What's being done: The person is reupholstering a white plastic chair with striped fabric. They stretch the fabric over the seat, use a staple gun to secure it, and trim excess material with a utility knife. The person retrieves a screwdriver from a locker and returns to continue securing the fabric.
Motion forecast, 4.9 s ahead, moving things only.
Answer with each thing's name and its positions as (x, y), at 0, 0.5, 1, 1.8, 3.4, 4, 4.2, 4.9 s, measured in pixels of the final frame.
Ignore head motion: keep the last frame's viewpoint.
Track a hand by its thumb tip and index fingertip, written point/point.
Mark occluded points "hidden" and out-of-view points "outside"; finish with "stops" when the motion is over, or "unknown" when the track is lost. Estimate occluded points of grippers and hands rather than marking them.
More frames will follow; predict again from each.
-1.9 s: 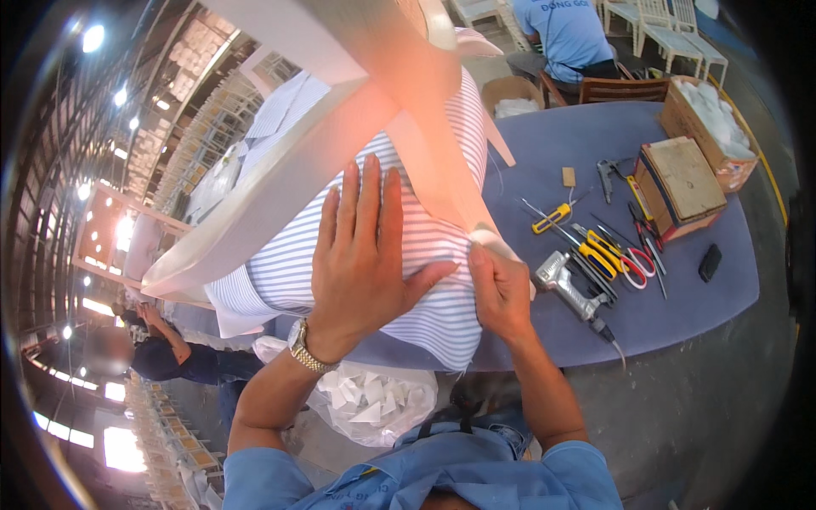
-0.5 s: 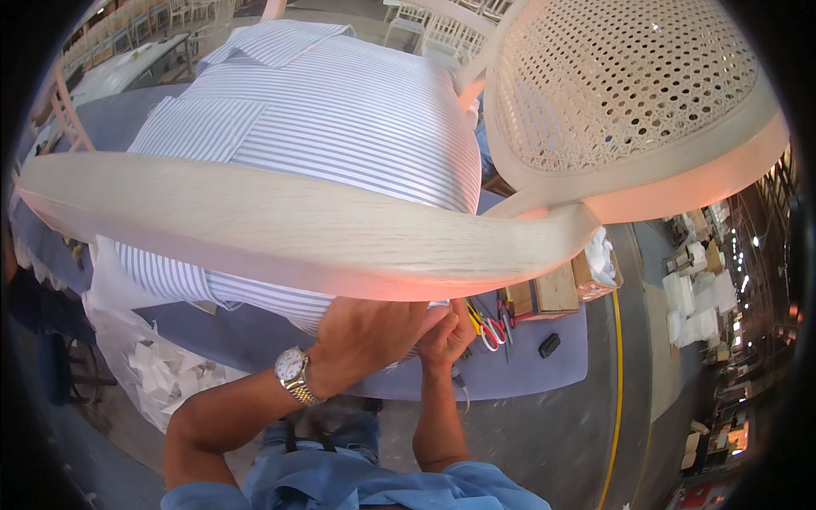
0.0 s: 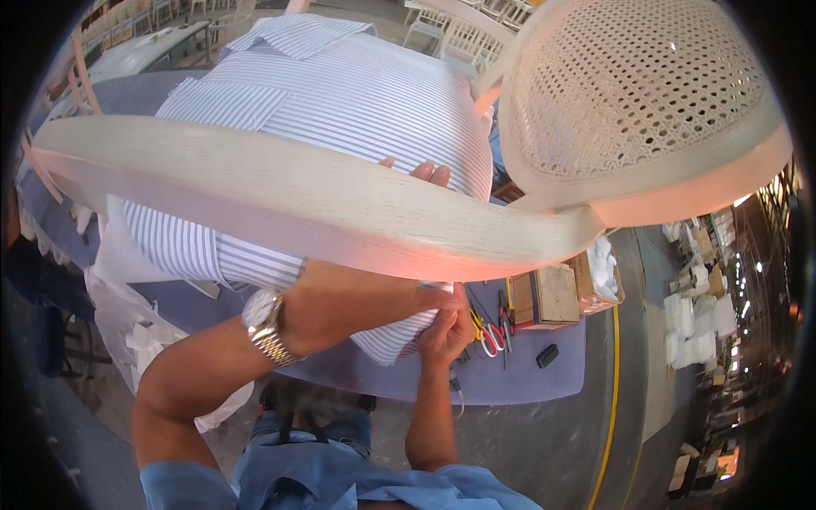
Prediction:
blue and white striped fabric: (351, 115) (389, 117) (465, 198) (421, 194) (322, 217) (369, 221) (422, 273) (418, 327)
left hand: (468, 296)/(462, 188) (441, 303)/(441, 217) (424, 303)/(426, 206) (425, 298)/(396, 200) (434, 305)/(440, 212) (420, 298)/(432, 208) (417, 301)/(433, 207) (414, 305)/(439, 287)
right hand: (445, 302)/(446, 277) (417, 300)/(433, 273) (443, 309)/(435, 297) (364, 329)/(361, 285) (454, 336)/(415, 300) (456, 304)/(442, 288) (451, 293)/(432, 300) (441, 287)/(418, 308)

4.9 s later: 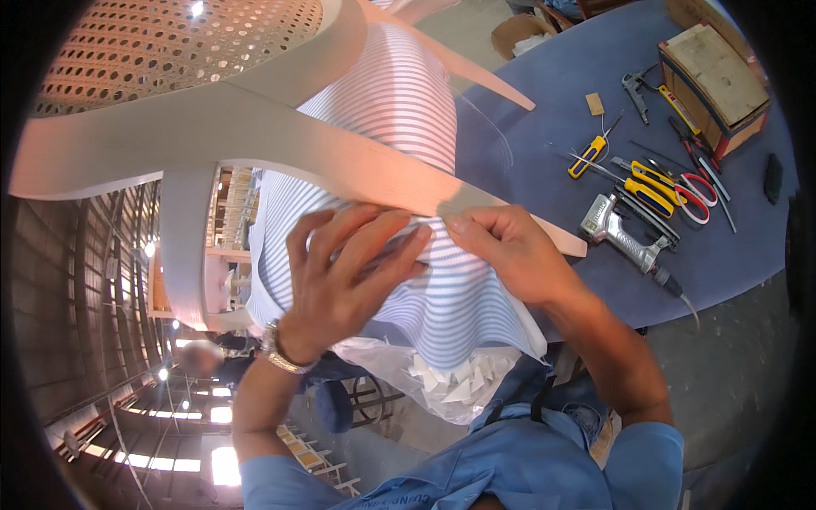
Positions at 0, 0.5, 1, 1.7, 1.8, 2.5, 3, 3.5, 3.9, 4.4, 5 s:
blue and white striped fabric: (440, 287) (422, 299) (431, 286) (410, 279) (402, 269) (409, 285) (373, 278) (380, 280) (382, 281) (391, 248) (368, 215)
left hand: (414, 268)/(416, 235) (401, 257)/(415, 245) (406, 247)/(412, 234) (396, 267)/(422, 224) (379, 273)/(413, 211) (401, 261)/(420, 219) (399, 245)/(404, 220) (409, 243)/(400, 219) (432, 243)/(430, 199) (392, 264)/(381, 230) (424, 257)/(405, 217)
right hand: (449, 221)/(453, 257) (433, 229)/(435, 262) (499, 261)/(506, 226) (418, 260)/(423, 227) (421, 261)/(422, 223) (427, 266)/(409, 239) (450, 248)/(455, 229) (436, 242)/(449, 217) (438, 246)/(444, 219) (445, 246)/(447, 224) (448, 250)/(449, 227)

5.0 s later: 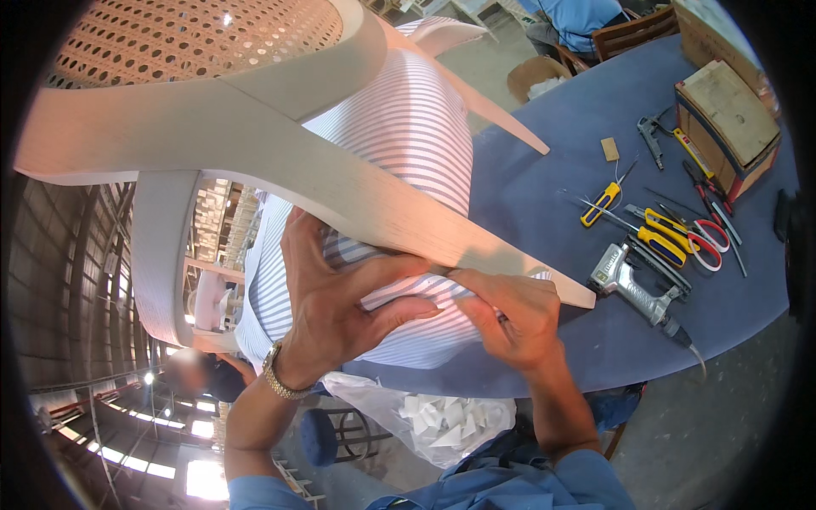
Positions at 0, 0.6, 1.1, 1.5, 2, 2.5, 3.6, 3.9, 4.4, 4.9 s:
blue and white striped fabric: (370, 255) (413, 142) (418, 146) (405, 276) (410, 284) (381, 328) (389, 319) (387, 319) (305, 253) (357, 280)
left hand: (427, 307)/(410, 261) (433, 274)/(419, 259) (436, 274)/(422, 253) (457, 273)/(419, 199) (402, 302)/(411, 246) (400, 298)/(430, 264) (449, 297)/(473, 239) (438, 275)/(482, 229) (439, 312)/(440, 271) (487, 332)/(486, 281)
right hand: (454, 300)/(457, 275) (453, 289)/(463, 269) (459, 284)/(463, 268) (457, 295)/(463, 279) (461, 297)/(468, 280) (464, 306)/(473, 275) (462, 288)/(468, 271) (472, 284)/(469, 270) (481, 277)/(480, 267) (523, 270)/(512, 258)

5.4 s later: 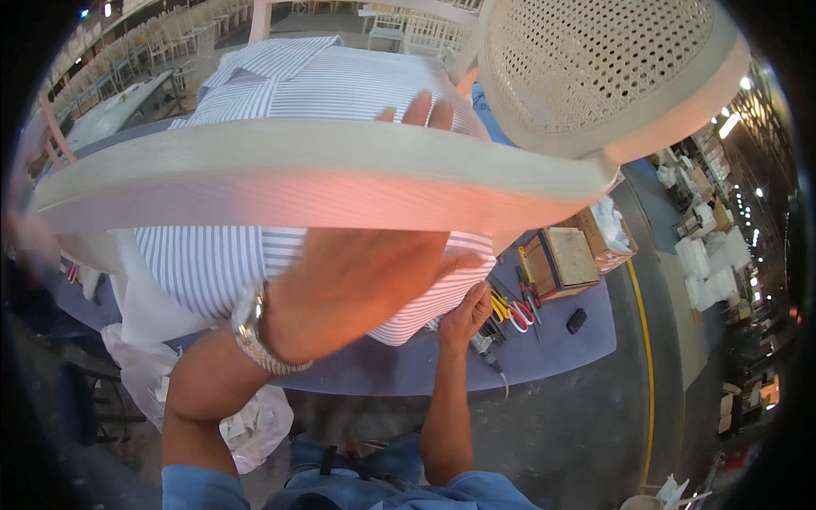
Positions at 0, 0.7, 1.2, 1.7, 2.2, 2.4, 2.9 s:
blue and white striped fabric: (300, 108) (433, 248) (427, 254) (439, 177) (446, 182) (429, 177) (411, 250)
left hand: (472, 270)/(475, 157) (453, 271)/(443, 178) (442, 283)/(445, 191) (443, 289)/(453, 190) (462, 281)/(437, 179) (457, 272)/(422, 192) (443, 288)/(458, 198)
right hand: (480, 284)/(463, 300) (450, 288)/(442, 278) (436, 304)/(433, 284) (432, 302)/(422, 297) (441, 312)/(430, 314) (425, 308)/(415, 309) (431, 298)/(417, 304)

